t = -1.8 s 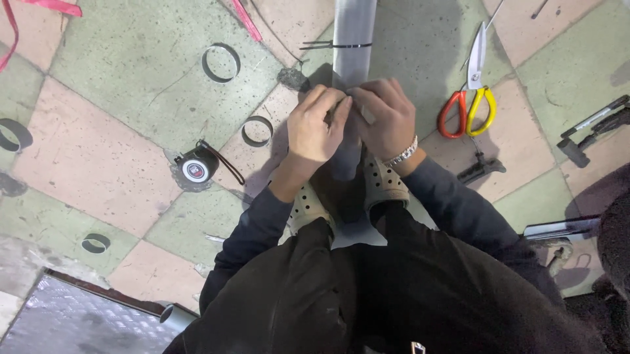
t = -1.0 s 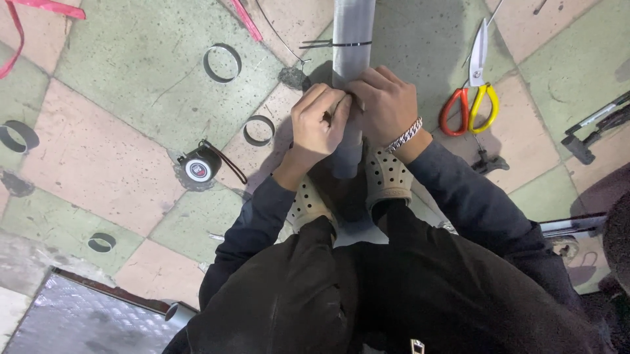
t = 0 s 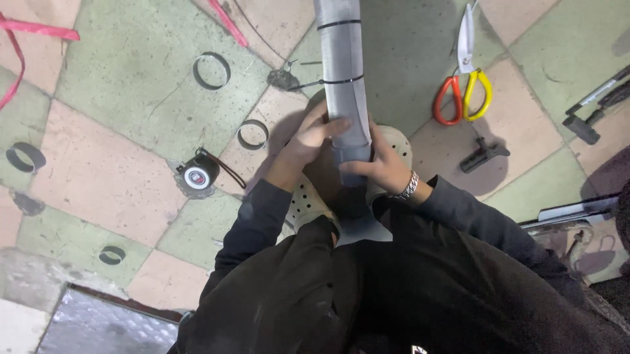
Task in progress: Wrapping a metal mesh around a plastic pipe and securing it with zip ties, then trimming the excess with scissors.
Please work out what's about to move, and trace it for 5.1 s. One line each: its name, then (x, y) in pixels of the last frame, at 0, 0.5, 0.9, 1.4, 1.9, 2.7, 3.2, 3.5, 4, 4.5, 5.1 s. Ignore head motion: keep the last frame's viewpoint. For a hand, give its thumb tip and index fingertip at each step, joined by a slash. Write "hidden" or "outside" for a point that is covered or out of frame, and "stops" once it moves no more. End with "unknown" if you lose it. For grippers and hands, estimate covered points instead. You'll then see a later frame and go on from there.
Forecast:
mesh-wrapped gray plastic pipe: (344, 84) (377, 83) (370, 83) (369, 84) (381, 87) (379, 89) (379, 86) (382, 84) (377, 85) (396, 84) (368, 83)
gray plastic ring: hidden (303, 148) (303, 148) (303, 148) (312, 140) (326, 127) (349, 121) (352, 120) (354, 122) (370, 122) (327, 133)
left hand: (349, 125)/(350, 101) (354, 137)/(391, 103) (394, 105)/(379, 94) (384, 137)/(386, 116) (370, 120)/(344, 79) (322, 126)/(314, 120) (353, 123)/(348, 117) (359, 124)/(347, 117) (354, 122)/(359, 116) (362, 131)/(364, 116) (332, 140)/(333, 122)
right hand: (336, 165)/(362, 113) (401, 140)/(370, 140) (365, 149)/(363, 136) (359, 169)/(364, 146) (398, 129)/(371, 130) (413, 124)/(371, 134) (418, 121)/(367, 130) (422, 117)/(370, 128) (418, 125)/(373, 127) (440, 122)/(383, 125) (355, 131)/(389, 102)

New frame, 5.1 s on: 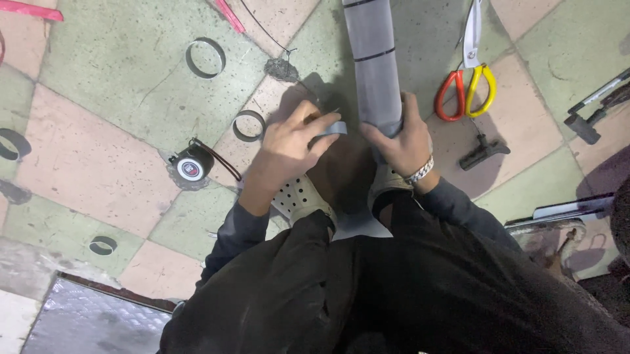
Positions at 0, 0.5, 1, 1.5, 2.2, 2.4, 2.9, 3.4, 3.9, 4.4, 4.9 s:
mesh-wrapped gray plastic pipe: (377, 77) (345, 72) (331, 85) (331, 85) (331, 85) (331, 85) (334, 97) (336, 96) (346, 95) (342, 87) (354, 88)
gray plastic ring: (331, 128) (349, 121) (349, 104) (349, 120) (344, 125) (346, 129) (346, 130) (349, 132) (360, 138) (360, 139) (369, 135)
left hand: (335, 135)/(337, 117) (344, 105)/(351, 101) (342, 101)/(331, 79) (338, 120)/(332, 127) (335, 122)/(330, 125) (331, 126)/(322, 129) (325, 127)/(320, 122) (345, 124)/(335, 119) (391, 123)/(367, 108) (383, 130)/(367, 112) (355, 119)/(364, 106)
right hand: (359, 126)/(395, 97) (340, 145)/(371, 81) (363, 114)/(364, 107) (359, 120)/(364, 112) (368, 122)/(371, 134) (373, 124)/(371, 124) (370, 129)/(370, 126) (335, 169)/(363, 115) (339, 163)/(393, 100) (339, 166)/(385, 100) (384, 128)/(382, 107)

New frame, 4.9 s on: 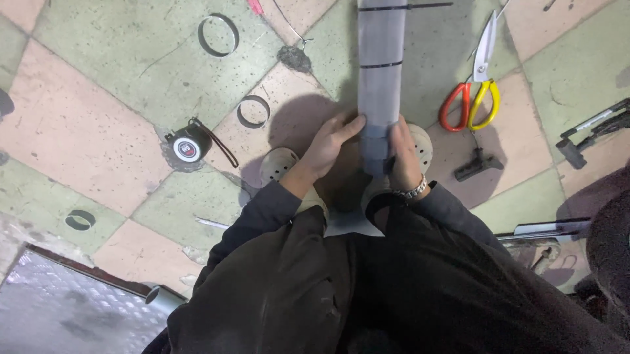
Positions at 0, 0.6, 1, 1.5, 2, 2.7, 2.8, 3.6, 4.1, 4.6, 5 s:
mesh-wrapped gray plastic pipe: (380, 83) (383, 86) (378, 88) (378, 91) (380, 90) (370, 79) (371, 81) (375, 88) (375, 94) (371, 86) (374, 84)
gray plastic ring: (377, 133) (383, 134) (379, 136) (381, 140) (383, 141) hidden hidden (379, 142) (378, 149) (376, 143) (375, 138)
left hand: (367, 115)/(374, 104) (363, 120)/(363, 106) (367, 129)/(360, 120) (368, 112)/(368, 98) (371, 132)/(380, 114) (392, 132)/(379, 113) (401, 142)/(382, 120) (399, 149)/(388, 135) (387, 157)/(404, 136) (391, 150)/(381, 134) (369, 78)/(365, 73)
right hand: (391, 127)/(389, 107) (422, 113)/(374, 118) (407, 124)/(376, 125) (420, 126)/(367, 136) (413, 131)/(379, 122) (354, 162)/(369, 124) (352, 160)/(368, 126) (364, 173)/(369, 145) (369, 187)/(361, 150) (369, 172)/(366, 146) (387, 138)/(367, 131)

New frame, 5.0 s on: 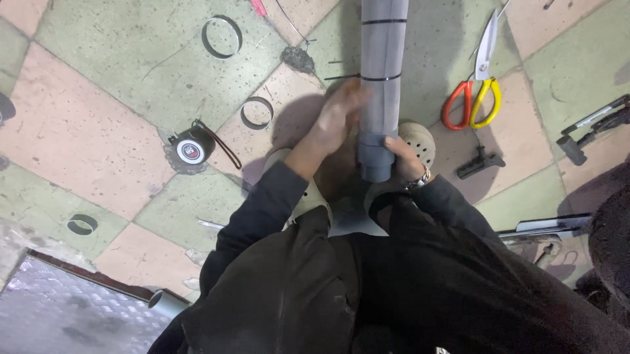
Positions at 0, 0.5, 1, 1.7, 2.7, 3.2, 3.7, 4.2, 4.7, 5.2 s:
left hand: (374, 81)/(368, 75) (379, 83)/(398, 72) (369, 98)/(359, 67) (369, 92)/(361, 74) (380, 92)/(362, 76) (386, 99)/(366, 79) (377, 105)/(364, 92) (376, 103)/(364, 96) (393, 65)/(382, 40) (392, 60)/(387, 47)
right hand: (389, 140)/(369, 133) (384, 142)/(362, 135) (389, 130)/(378, 132) (359, 114)/(402, 68) (363, 111)/(402, 68) (353, 132)/(398, 84) (349, 138)/(388, 88) (352, 128)/(398, 90) (354, 135)/(396, 84) (356, 135)/(394, 82)

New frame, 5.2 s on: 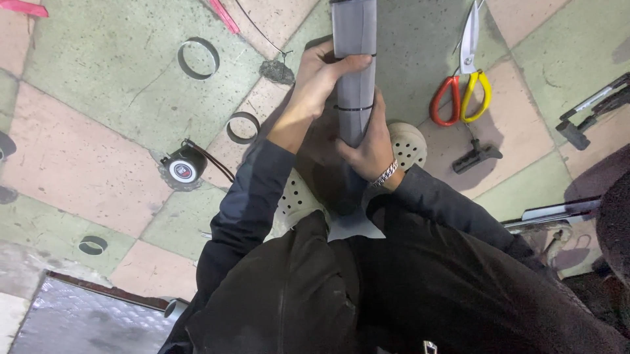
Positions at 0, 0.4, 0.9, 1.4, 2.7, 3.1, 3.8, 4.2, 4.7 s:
mesh-wrapped gray plastic pipe: (355, 90) (348, 92) (350, 96) (348, 105) (355, 100) (358, 93) (357, 93) (361, 92) (342, 109)
gray plastic ring: hidden (349, 152) (351, 152) (352, 160) (356, 155) (359, 140) (364, 158) (361, 139) (342, 154)
left hand: (364, 65)/(361, 51) (348, 92)/(348, 80) (351, 90)/(350, 84) (346, 151)/(348, 137) (380, 140)/(375, 124) (307, 139)/(294, 129) (333, 164)/(319, 152) (376, 156)/(340, 134) (362, 173)/(335, 147)
right hand: (340, 140)/(372, 86) (368, 119)/(364, 95) (354, 140)/(350, 122) (344, 176)/(342, 152) (349, 168)/(356, 148) (347, 153)/(353, 140) (512, 15)/(536, 15) (524, 42)/(526, 40) (386, 151)/(389, 149)

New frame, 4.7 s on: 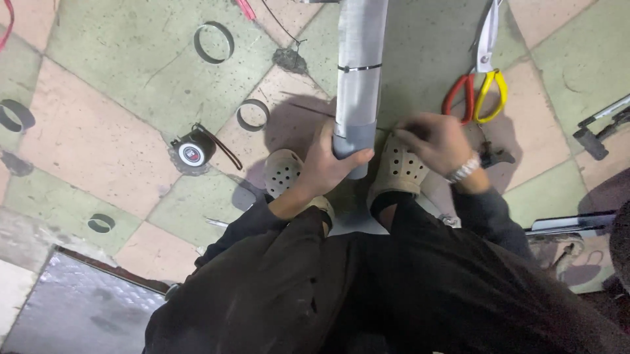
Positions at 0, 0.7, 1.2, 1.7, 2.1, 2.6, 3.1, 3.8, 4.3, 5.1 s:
gray plastic ring: (355, 133) (350, 114) stops
black zip tie: (333, 117) (327, 108) (328, 111) (332, 111) (333, 111) (329, 110) (359, 124) stops
left hand: (375, 153)/(349, 127) (325, 119)/(317, 122) (303, 107)/(297, 97) (296, 119)/(295, 115) (294, 105)/(293, 108) (308, 121)/(317, 116) (348, 115)/(353, 116) (347, 112)/(352, 119) (349, 111)/(350, 119) (353, 117)/(358, 119)
right hand: (402, 135)/(405, 133) (379, 108)/(381, 106) (387, 104)/(388, 102) (387, 109)/(390, 108) (388, 109)/(391, 106) (378, 127)/(381, 120) (369, 120)/(370, 114) (369, 123)/(371, 118) (367, 125)/(369, 118) (362, 130)/(365, 128)

